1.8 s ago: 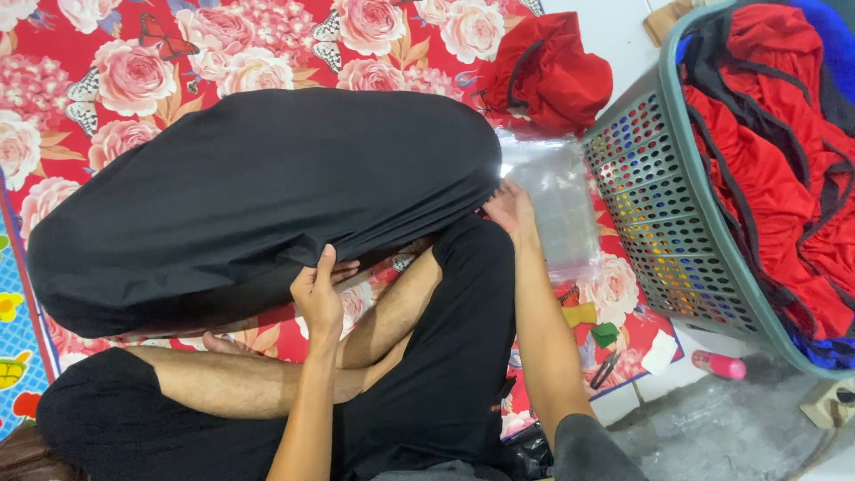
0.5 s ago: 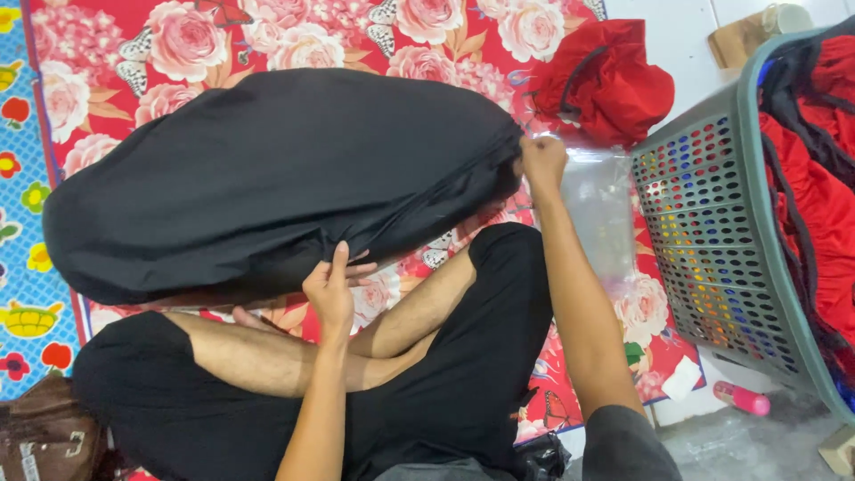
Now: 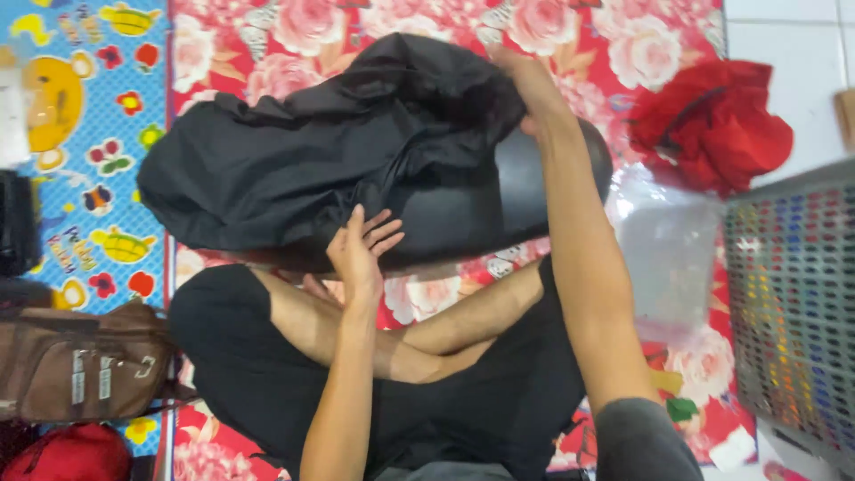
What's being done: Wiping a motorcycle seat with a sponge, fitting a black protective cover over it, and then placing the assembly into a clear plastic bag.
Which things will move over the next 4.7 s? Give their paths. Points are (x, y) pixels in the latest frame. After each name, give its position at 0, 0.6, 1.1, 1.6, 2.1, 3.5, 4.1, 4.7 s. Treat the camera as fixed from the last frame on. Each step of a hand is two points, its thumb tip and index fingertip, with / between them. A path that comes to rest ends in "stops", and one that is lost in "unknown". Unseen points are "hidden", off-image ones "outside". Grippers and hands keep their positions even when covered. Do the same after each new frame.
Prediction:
black fabric seat cover: (334, 140) (299, 146) (203, 135) (355, 160) (425, 185) (414, 188) (428, 182) (411, 169)
left hand: (354, 215)/(366, 220) (75, 211)/(84, 172) outside (59, 166)/(85, 101) (82, 176)/(130, 167) (187, 247)/(211, 207) (80, 125)/(109, 104) (127, 158)/(144, 132)
right hand: (494, 61)/(486, 72) (470, 89)/(460, 63) (543, 144)/(557, 125) (672, 165)/(664, 130) (807, 169)/(815, 154) (708, 230)/(675, 197) (846, 132)/(805, 96) (720, 174)/(678, 141)

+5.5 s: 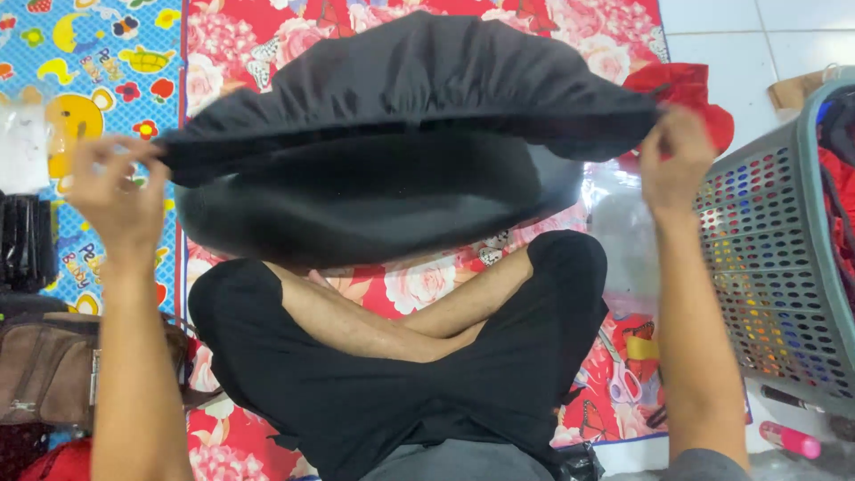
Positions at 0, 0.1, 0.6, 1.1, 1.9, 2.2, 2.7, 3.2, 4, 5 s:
black fabric seat cover: (407, 91) (403, 113) (400, 135) (406, 132) (403, 153) (396, 148) (371, 127) (382, 131) (369, 163) (348, 164)
left hand: (151, 156)/(156, 147) (187, 198)/(190, 191) (224, 230)/(207, 217) (231, 233)/(217, 219) (223, 238)/(213, 227) (196, 232)/(188, 224) (118, 184)/(99, 188) (190, 231)/(175, 223) (166, 244)/(167, 249) (136, 269)/(98, 257)
right hand: (656, 133)/(655, 123) (613, 171)/(610, 162) (586, 197)/(597, 177) (492, 200)/(521, 216) (481, 228)/(519, 200) (558, 216)/(571, 193) (609, 163)/(622, 157) (577, 204)/(579, 192) (568, 219)/(572, 208) (317, 234)/(320, 180)

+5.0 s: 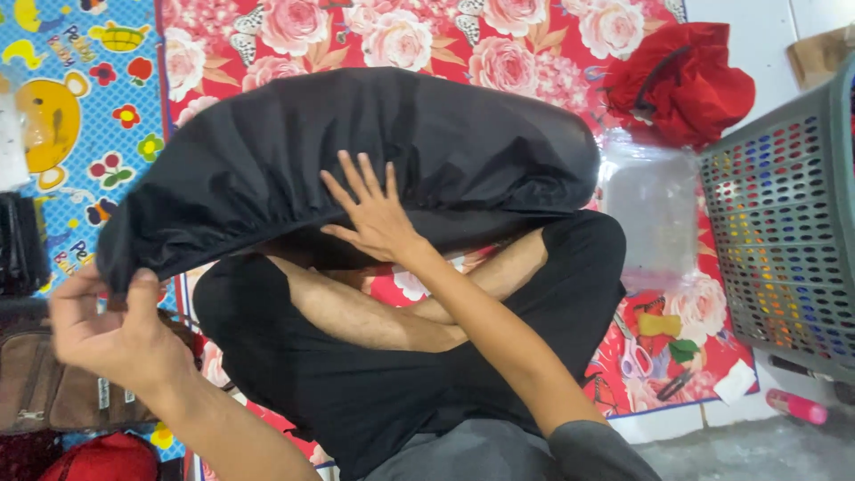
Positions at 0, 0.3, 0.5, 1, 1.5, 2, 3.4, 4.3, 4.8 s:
black fabric seat cover: (354, 154) (433, 148) (410, 130) (455, 144) (449, 148) (443, 145) (439, 141) stops
left hand: (144, 276)/(104, 267) (377, 203)/(364, 162) (522, 165)/(530, 136) (479, 217)/(484, 201) (378, 218)/(379, 211) (373, 216)/(371, 201) (380, 203)/(376, 200) (381, 206)/(376, 192) (373, 203)/(363, 181)
right hand: (325, 227)/(325, 171) (338, 215)/(357, 165) (505, 180)/(492, 175) (573, 182)/(580, 177) (568, 200)/(567, 194) (555, 201)/(562, 184) (552, 201)/(564, 188) (550, 200)/(561, 189) (555, 193)/(562, 182)

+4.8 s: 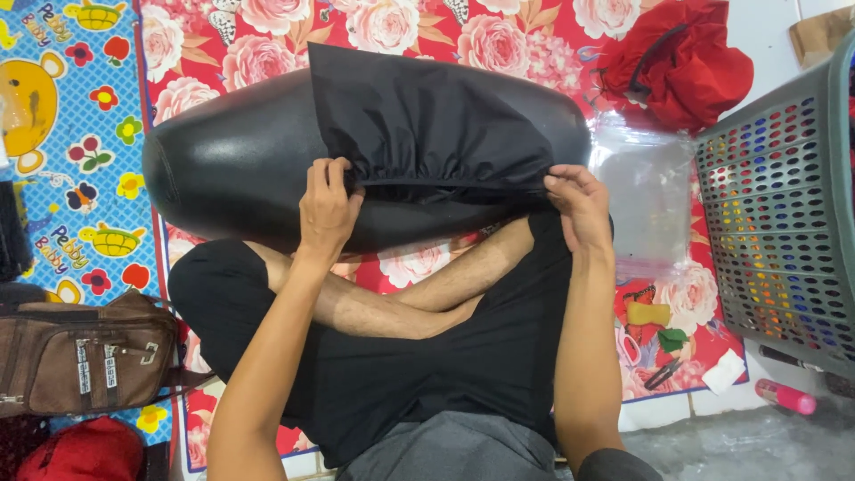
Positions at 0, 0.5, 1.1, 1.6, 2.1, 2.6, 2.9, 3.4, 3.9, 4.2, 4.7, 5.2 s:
left hand: (359, 190)/(346, 167) (351, 186)/(348, 160) (352, 198)/(339, 189) (437, 211)/(437, 196) (426, 193)/(428, 186) (415, 187)/(418, 182) (416, 191)/(414, 184) (420, 197)/(423, 185) (483, 220)/(489, 207) (489, 213)/(485, 214) (404, 188)/(408, 197) (328, 175)/(316, 154)
right hand: (544, 181)/(552, 170) (569, 173)/(584, 165) (541, 196)/(550, 182) (545, 192)/(549, 180) (546, 192)/(548, 178) (534, 202)/(544, 176) (544, 205)/(545, 187) (530, 221)/(533, 200) (529, 211)/(533, 200) (528, 218)/(532, 208) (525, 216)/(532, 203) (529, 223)/(542, 212)

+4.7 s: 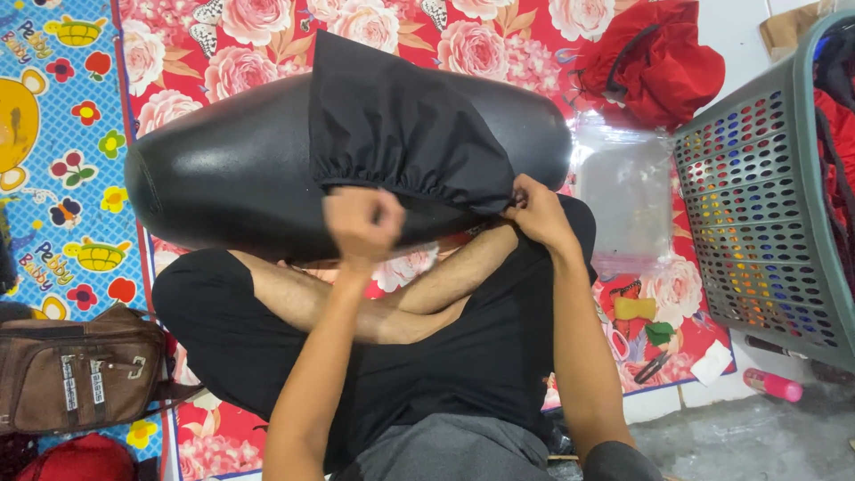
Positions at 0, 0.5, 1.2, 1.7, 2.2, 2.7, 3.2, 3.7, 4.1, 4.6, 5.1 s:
black fabric seat cover: (403, 130) (393, 131) (383, 168) (378, 175) (369, 175) (363, 169) (411, 148) stops
left hand: (380, 192)/(384, 201) (306, 183)/(292, 163) (380, 269)/(385, 232) (411, 283)/(414, 271) (392, 279)/(390, 271) (351, 224)/(328, 234) (381, 174)/(367, 174) (383, 194)/(361, 194) (349, 179)/(359, 189) (370, 185)/(368, 190) (372, 180)/(365, 192)
right hand: (505, 214)/(512, 201) (507, 221)/(520, 209) (445, 290)/(476, 278) (418, 303)/(441, 281) (410, 303)/(404, 239) (374, 248)/(372, 244) (369, 261)/(368, 244) (377, 242)/(374, 233) (384, 186)/(385, 189) (393, 165)/(392, 169) (389, 184)/(404, 166)

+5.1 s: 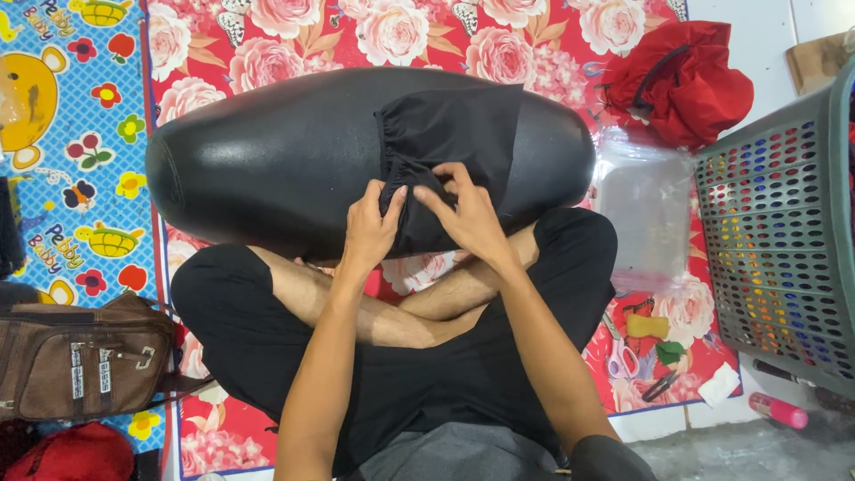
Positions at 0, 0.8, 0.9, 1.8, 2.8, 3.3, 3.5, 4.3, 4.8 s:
left hand: (402, 187)/(392, 198) (400, 185)/(386, 193) (391, 185)/(383, 195) (374, 234)/(395, 211) (416, 175)/(393, 181) (401, 163)/(387, 199) (403, 158)/(391, 192) (408, 148)/(387, 159) (401, 148)/(381, 161)
right hand: (422, 193)/(435, 175) (438, 187)/(444, 186) (437, 190)/(441, 188) (436, 226)/(440, 190) (483, 145)/(477, 152) (478, 166)/(475, 165) (486, 161)/(483, 164) (496, 157)/(491, 171) (495, 157)/(493, 180)

